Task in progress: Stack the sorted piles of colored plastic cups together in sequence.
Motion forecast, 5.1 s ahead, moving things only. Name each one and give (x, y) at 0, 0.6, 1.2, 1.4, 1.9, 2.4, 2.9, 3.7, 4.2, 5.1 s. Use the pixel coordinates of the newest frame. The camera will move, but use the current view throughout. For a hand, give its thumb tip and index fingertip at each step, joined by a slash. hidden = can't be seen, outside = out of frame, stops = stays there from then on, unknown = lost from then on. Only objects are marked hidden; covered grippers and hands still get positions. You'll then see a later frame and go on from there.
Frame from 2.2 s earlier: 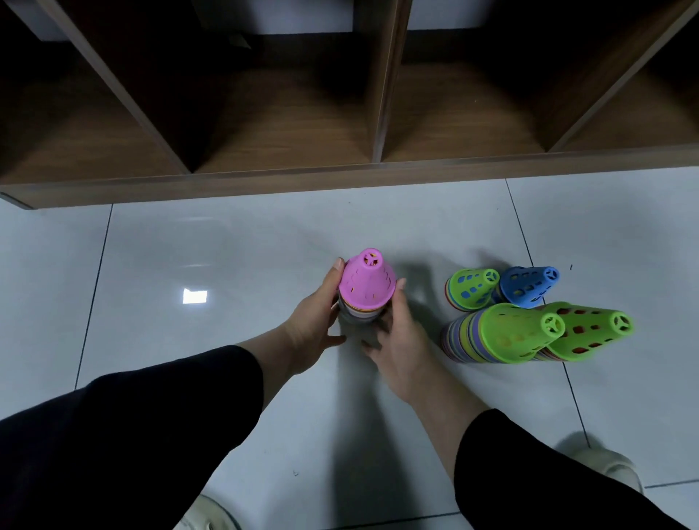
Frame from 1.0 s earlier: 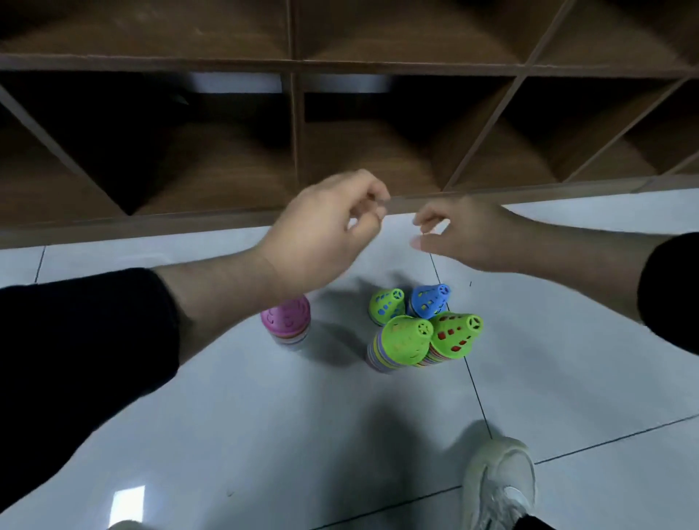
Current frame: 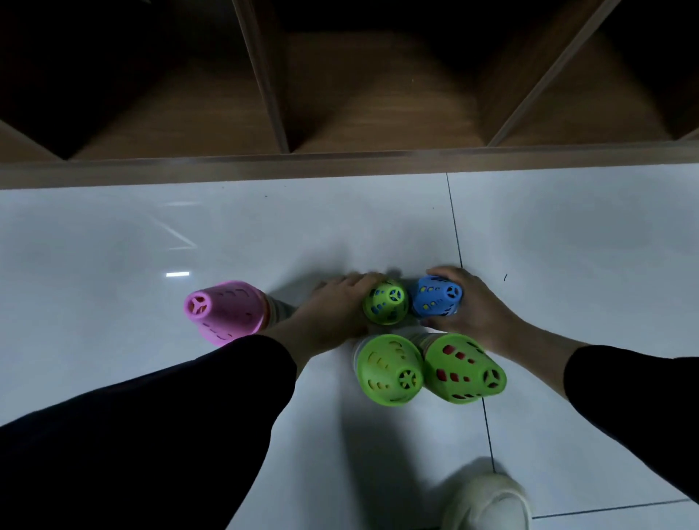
short green-topped cup stack: (386, 303) (389, 298) (395, 285) (397, 281) (408, 248) (402, 206) (190, 251) (238, 331) stops
blue-topped cup stack: (436, 297) (431, 291) (467, 233) (447, 247) (460, 233) (456, 176) (189, 184) (191, 344) stops
tall green-topped cup stack with yellow holes: (389, 368) (389, 368) (389, 368) (389, 368) (389, 368) (389, 368) (389, 368) (389, 368) (378, 373) (389, 343)
left hand: (379, 330)/(382, 272) (383, 323)/(387, 266) (390, 314)/(386, 264) (395, 307)/(389, 264) (422, 264)/(388, 221) (442, 241)/(409, 173) (228, 295)/(180, 186) (147, 384)/(128, 331) (325, 416)/(332, 402) (343, 363)/(359, 371)
right hand: (420, 326)/(426, 277) (420, 318)/(425, 270) (441, 248)/(446, 220) (423, 267)/(434, 230) (444, 237)/(431, 232) (443, 181)/(423, 185) (136, 226)/(177, 196) (237, 319)/(276, 249) (394, 401)/(382, 349) (399, 366)/(387, 318)

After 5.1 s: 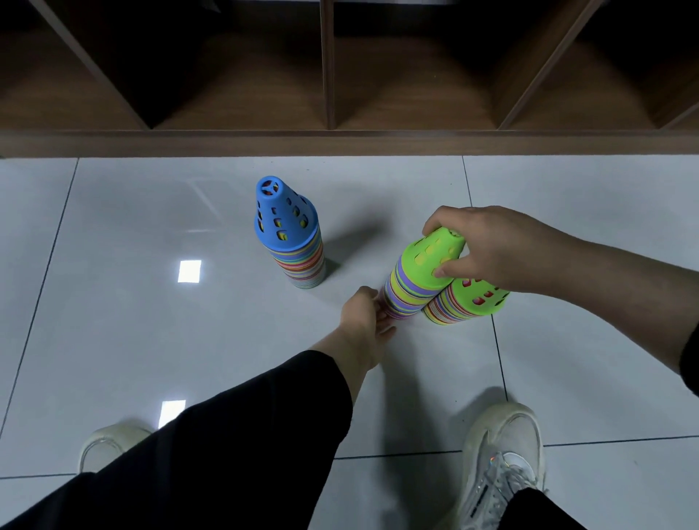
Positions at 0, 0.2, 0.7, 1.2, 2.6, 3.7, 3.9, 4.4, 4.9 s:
tall green-topped cup stack with yellow holes: (421, 274) (432, 242) (334, 15) (249, 157) (257, 174) stops
tall green-topped cup stack with red holes: (467, 299) (467, 299) (467, 299) (467, 299) (484, 282) (561, 63) hidden hidden outside
left hand: (379, 296)/(393, 301) (389, 288)/(401, 291) (278, 245)/(300, 221) (200, 211)/(229, 213) (439, 310)/(441, 309) (459, 199)/(477, 195) outside outside (151, 190)/(194, 153)
right hand: (435, 272)/(425, 235) (442, 237)/(442, 188) unknown

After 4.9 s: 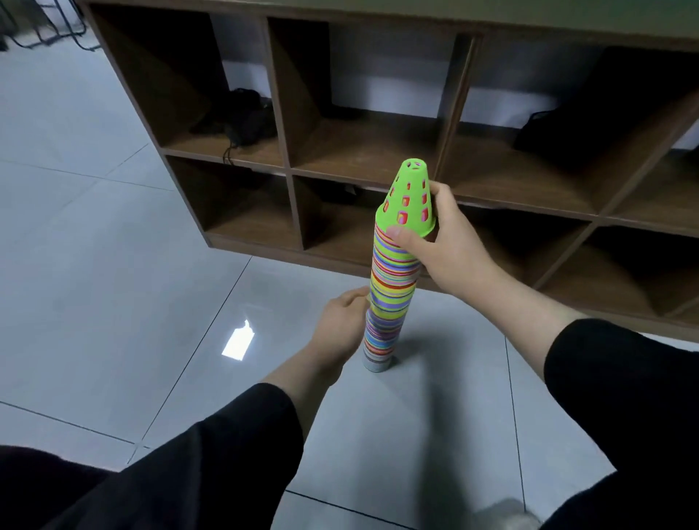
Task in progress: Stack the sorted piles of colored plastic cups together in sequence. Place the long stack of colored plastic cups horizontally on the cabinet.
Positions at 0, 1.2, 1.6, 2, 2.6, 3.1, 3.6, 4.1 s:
pink-topped cup stack: (378, 360) (377, 355) (377, 354) (383, 351) (386, 351) (368, 332) (313, 231) (276, 34)
short green-topped cup stack: (379, 349) (380, 342) (382, 342) (394, 339) (410, 339) (395, 322) (352, 222) (354, 28)
blue-topped cup stack: (380, 342) (383, 335) (386, 335) (401, 332) (423, 333) (410, 317) (372, 217) (389, 19)
tall green-topped cup stack with yellow holes: (387, 314) (395, 308) (403, 308) (429, 308) (463, 312) (455, 299) (435, 198) outside
tall green-topped cup stack with red holes: (402, 227) (437, 227) (459, 230) (521, 243) (574, 266) (571, 259) (604, 144) outside
left hand: (366, 299)/(391, 293) (364, 331)/(370, 346) (369, 334)/(373, 351) (383, 336)/(383, 343) (384, 341)/(386, 344) (360, 320)/(363, 324) (296, 210)/(303, 220) outside/(231, 14)
right hand: (385, 227)/(409, 186) (425, 226)/(442, 192) (446, 232)/(465, 197) (523, 236)/(537, 212) (592, 246)/(603, 238) (594, 240)/(599, 236) (643, 125)/(632, 129) outside

